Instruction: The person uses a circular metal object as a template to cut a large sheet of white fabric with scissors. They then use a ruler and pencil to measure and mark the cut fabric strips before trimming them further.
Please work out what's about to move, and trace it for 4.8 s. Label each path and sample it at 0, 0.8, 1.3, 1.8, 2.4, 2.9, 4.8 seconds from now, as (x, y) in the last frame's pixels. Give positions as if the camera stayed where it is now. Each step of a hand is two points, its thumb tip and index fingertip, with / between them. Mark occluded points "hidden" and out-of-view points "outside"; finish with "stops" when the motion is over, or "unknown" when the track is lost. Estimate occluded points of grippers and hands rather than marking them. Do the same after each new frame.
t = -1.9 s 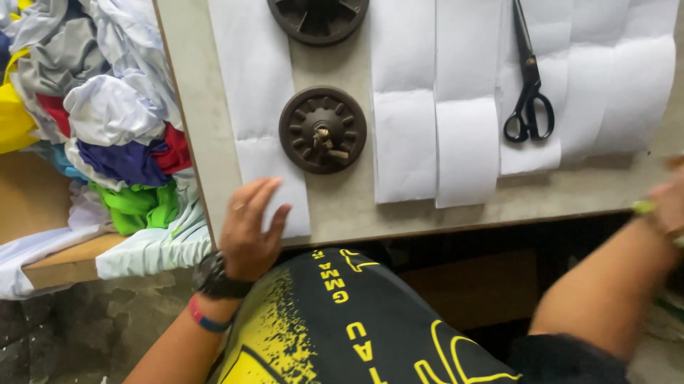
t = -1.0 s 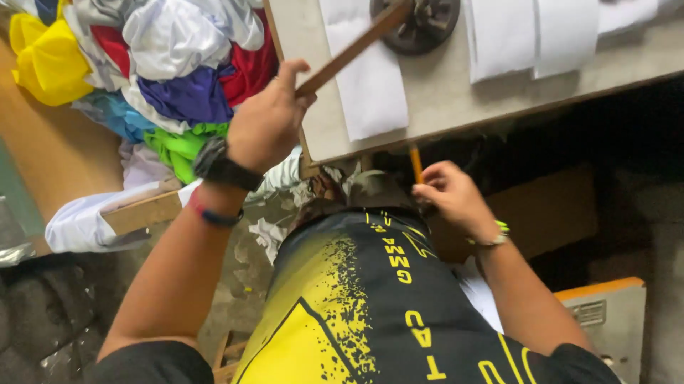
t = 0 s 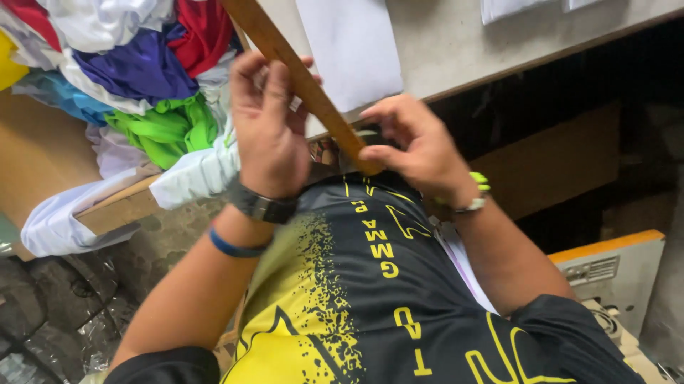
orange wooden ruler: (296, 75) (294, 93) (295, 96) (295, 95) (294, 95) (294, 94) hidden
yellow pencil: (514, 116) (547, 65) (436, 103) (388, 138) (369, 106) (362, 102) outside
left hand: (277, 70)/(268, 58) (300, 91)/(319, 66) (294, 98)/(315, 67) (298, 98)/(316, 68) (303, 102)/(316, 68) (305, 101)/(317, 67) unknown
right hand: (370, 150)/(373, 118) (546, 42)/(493, 63) (397, 98)/(395, 92) (358, 131)/(358, 130) (341, 101)/(340, 99) (337, 97)/(339, 98) outside

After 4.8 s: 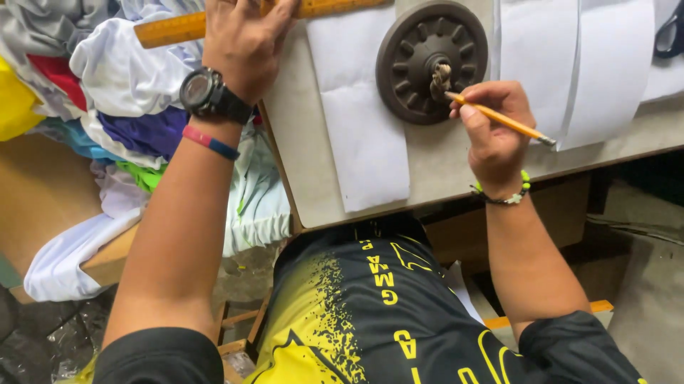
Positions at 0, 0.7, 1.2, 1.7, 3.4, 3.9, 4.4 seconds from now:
orange wooden ruler: hidden (251, 17) (256, 16) (261, 15) hidden hidden outside
yellow pencil: (500, 118) (367, 17) (352, 16) (350, 16) hidden hidden hidden
right hand: (467, 105)/(471, 98) (342, 12)/(336, 12) (331, 16)/(323, 16) (330, 15)/(324, 17) outside outside unknown

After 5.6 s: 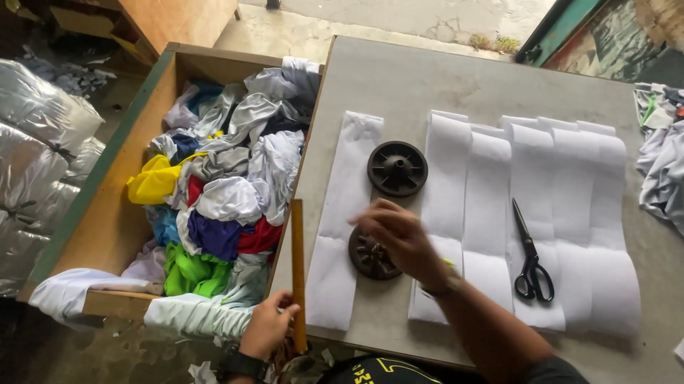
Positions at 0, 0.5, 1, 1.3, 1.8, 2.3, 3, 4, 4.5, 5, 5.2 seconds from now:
orange wooden ruler: (298, 275) (269, 256) (297, 256) (299, 261) (303, 244) (309, 256) (307, 261) (303, 251) (286, 251) (308, 263) (307, 260)
yellow pencil: hidden hidden hidden outside outside (347, 366) (310, 333) (299, 331) (319, 332) stops
left hand: (297, 306)/(297, 299) (267, 293)/(266, 275) (291, 289)/(297, 268) (300, 283)/(301, 273) (296, 272)/(296, 266) (305, 272)/(304, 265) (305, 271)/(300, 266) (298, 263)/(293, 256) (286, 264)/(284, 262) (308, 296)/(319, 250) (307, 299)/(314, 245)

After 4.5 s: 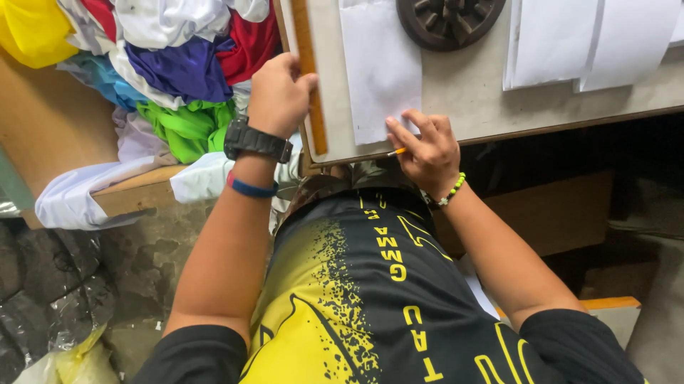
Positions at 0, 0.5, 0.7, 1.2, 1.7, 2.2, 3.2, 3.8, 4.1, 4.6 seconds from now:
orange wooden ruler: (307, 53) (349, 60) (346, 57) (348, 59) stops
left hand: (316, 75)/(310, 73) (364, 109)/(359, 33) (366, 115)/(347, 25) (365, 112)/(345, 23) (363, 114)/(344, 24) (360, 114)/(343, 23) stops

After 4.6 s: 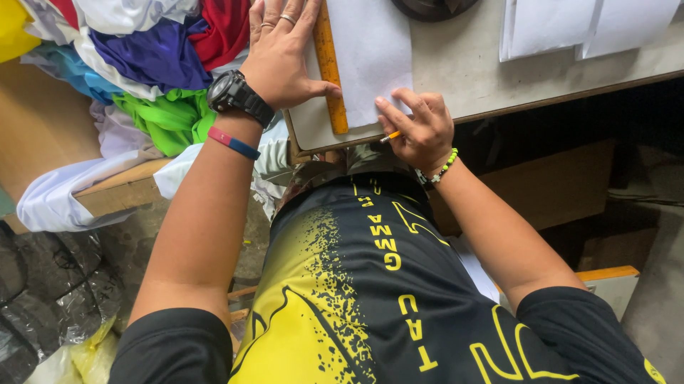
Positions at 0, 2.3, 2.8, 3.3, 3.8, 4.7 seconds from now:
orange wooden ruler: (325, 41) (322, 40) (328, 47) (321, 42) outside outside
yellow pencil: (393, 134) hidden (358, 121) (407, 160) (455, 73) outside
left hand: (343, 92)/outside (342, 93)/outside (344, 89)/(321, 11) (337, 88)/outside (255, 33)/(244, 35) outside

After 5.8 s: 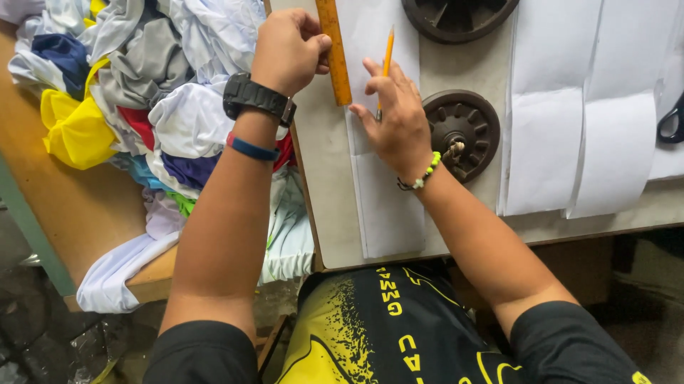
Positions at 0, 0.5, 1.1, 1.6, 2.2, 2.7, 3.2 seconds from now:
left hand: (328, 35)/(326, 35) (331, 41)/(332, 42) (326, 40)/(328, 43) (332, 6)/(321, 12) (333, 18)/(320, 14) (340, 48)/outside (341, 56)/(314, 9)

